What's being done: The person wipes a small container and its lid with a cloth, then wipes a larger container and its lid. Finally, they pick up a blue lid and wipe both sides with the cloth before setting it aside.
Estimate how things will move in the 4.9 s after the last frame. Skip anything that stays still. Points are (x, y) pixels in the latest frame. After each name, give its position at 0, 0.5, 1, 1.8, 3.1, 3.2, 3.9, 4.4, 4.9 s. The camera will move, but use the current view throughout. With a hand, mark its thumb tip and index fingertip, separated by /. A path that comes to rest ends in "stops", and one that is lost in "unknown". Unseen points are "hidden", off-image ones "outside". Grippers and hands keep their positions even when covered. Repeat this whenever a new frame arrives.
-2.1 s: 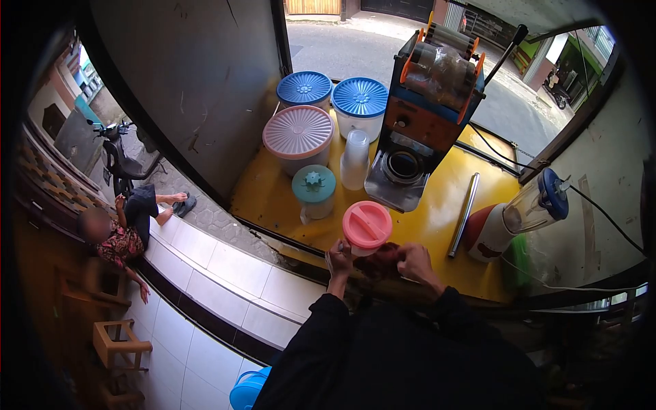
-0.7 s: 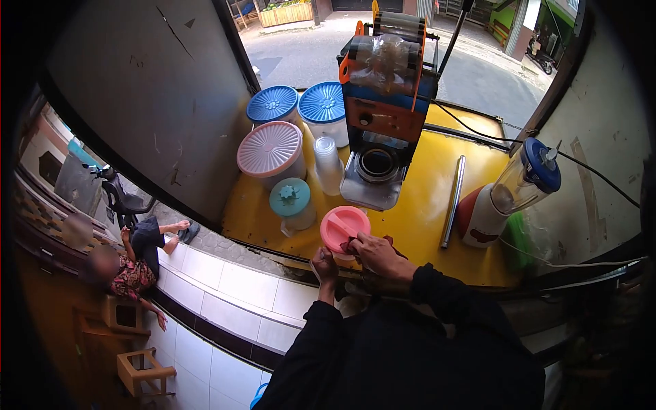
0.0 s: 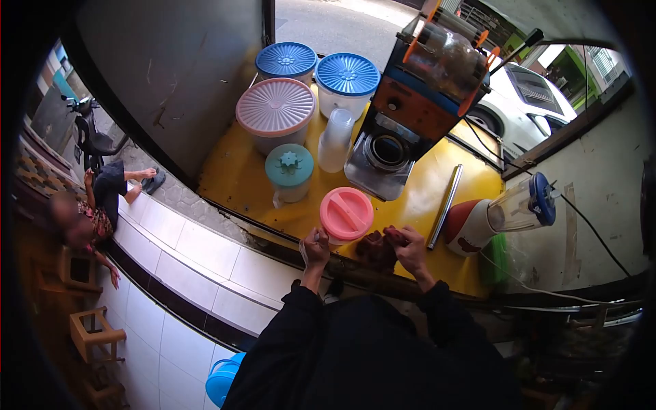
dark red cloth: (377, 250) (356, 248) (360, 242) (377, 234) (370, 236) (371, 237) (371, 233) (380, 234) (377, 252)
right hand: (385, 239)/(386, 230) (357, 240)/(355, 231) (369, 242)/(365, 228) (356, 204)/(352, 193) (362, 198)/(359, 197) (354, 198)/(352, 195) (376, 234)/(377, 214) (358, 258)/(355, 242) (328, 230)/(329, 213)

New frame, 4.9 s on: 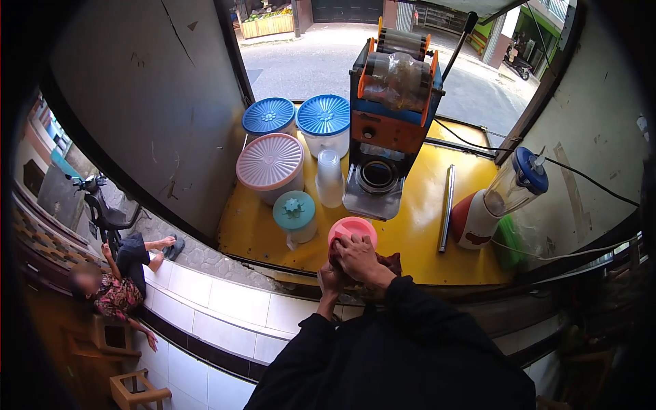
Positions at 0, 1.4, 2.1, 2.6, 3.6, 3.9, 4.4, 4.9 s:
small jug with pink lid: (352, 236) (350, 241) (350, 244) (349, 244) (271, 273) (250, 247) (250, 227) (251, 225)
dark red cloth: (387, 266) (358, 265) (392, 294) (397, 288) (392, 287) (393, 288) (391, 288) (377, 261)
left hand: (337, 256)/(345, 263) (337, 258)/(340, 264) (338, 246)/(337, 264) (341, 250)/(342, 257) (259, 287)/(263, 288) (240, 258)/(246, 262) (240, 232)/(247, 238) (225, 205)/(213, 209)
right hand: (339, 258)/(337, 244) (366, 250)/(368, 246) (407, 290)/(406, 284) (405, 290)/(403, 285) (399, 280)/(399, 285) (400, 280)/(399, 285) (400, 283)/(399, 287) (381, 255)/(380, 252)

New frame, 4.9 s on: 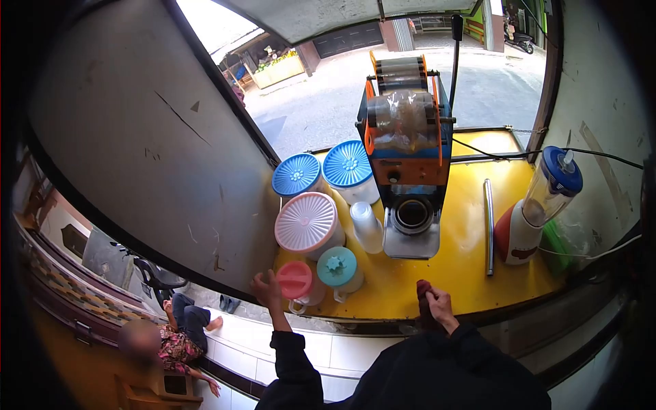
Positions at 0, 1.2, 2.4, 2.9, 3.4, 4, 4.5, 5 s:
dark red cloth: (424, 299) (410, 288) (452, 297) (453, 298) (472, 294) (451, 303) stops
round blue ribbed lid: (296, 174) (291, 161) (400, 314) (402, 317) (421, 304) stops
left hand: (269, 270)/(260, 275) (269, 169)/(262, 170) (383, 335)/(375, 329) (387, 336)/(379, 331) (406, 328)/(405, 331) (392, 306)/(386, 296) stops
right hand: (427, 293)/(426, 290) (411, 303)/(409, 288) (458, 305)/(454, 292) (457, 306)/(456, 294) (495, 260)/(493, 249) (399, 295)/(399, 291) (406, 309)/(407, 302) (399, 304)/(400, 299)

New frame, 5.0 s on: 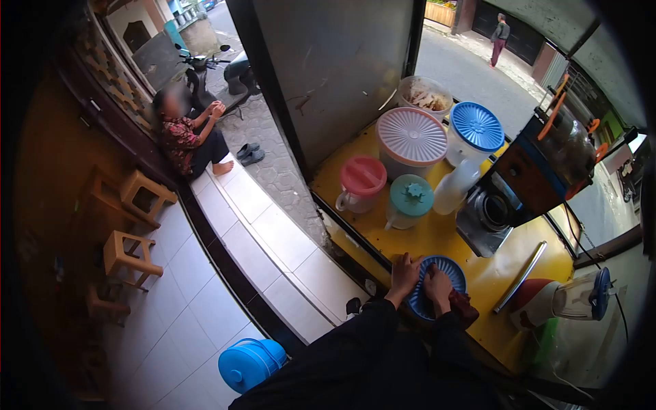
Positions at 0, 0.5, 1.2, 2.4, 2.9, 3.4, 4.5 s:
right hand: (427, 273)/(429, 269) (424, 266)/(428, 263) (431, 280)/(434, 277) (436, 279)/(439, 272) (431, 266)/(434, 260) (433, 279)/(436, 274) (433, 293)/(438, 282)

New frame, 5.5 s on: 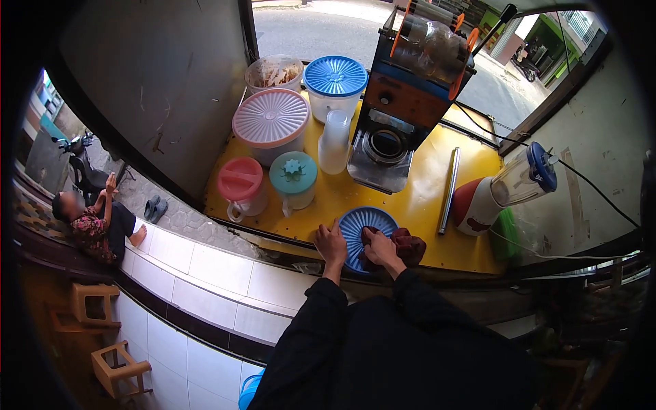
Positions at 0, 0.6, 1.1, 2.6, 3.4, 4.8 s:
right hand: (368, 247)/(366, 227) (364, 238)/(363, 226) (355, 230)/(352, 225) (359, 228)/(359, 216) (365, 233)/(368, 210) (369, 251)/(365, 232)

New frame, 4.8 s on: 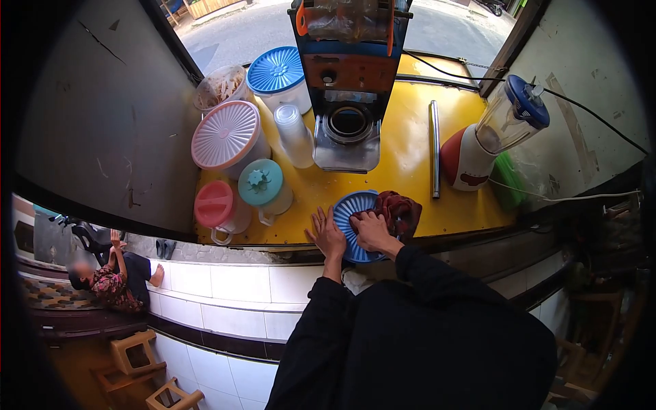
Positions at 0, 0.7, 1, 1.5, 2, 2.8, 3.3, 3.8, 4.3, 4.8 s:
right hand: (361, 236)/(352, 218) (354, 228)/(346, 212) (356, 231)/(351, 216) (357, 236)/(346, 215) (362, 235)/(351, 217) (368, 228)/(359, 208) (365, 225)/(357, 206) (363, 222)/(356, 205) (359, 233)/(358, 210) (359, 224)/(367, 199)

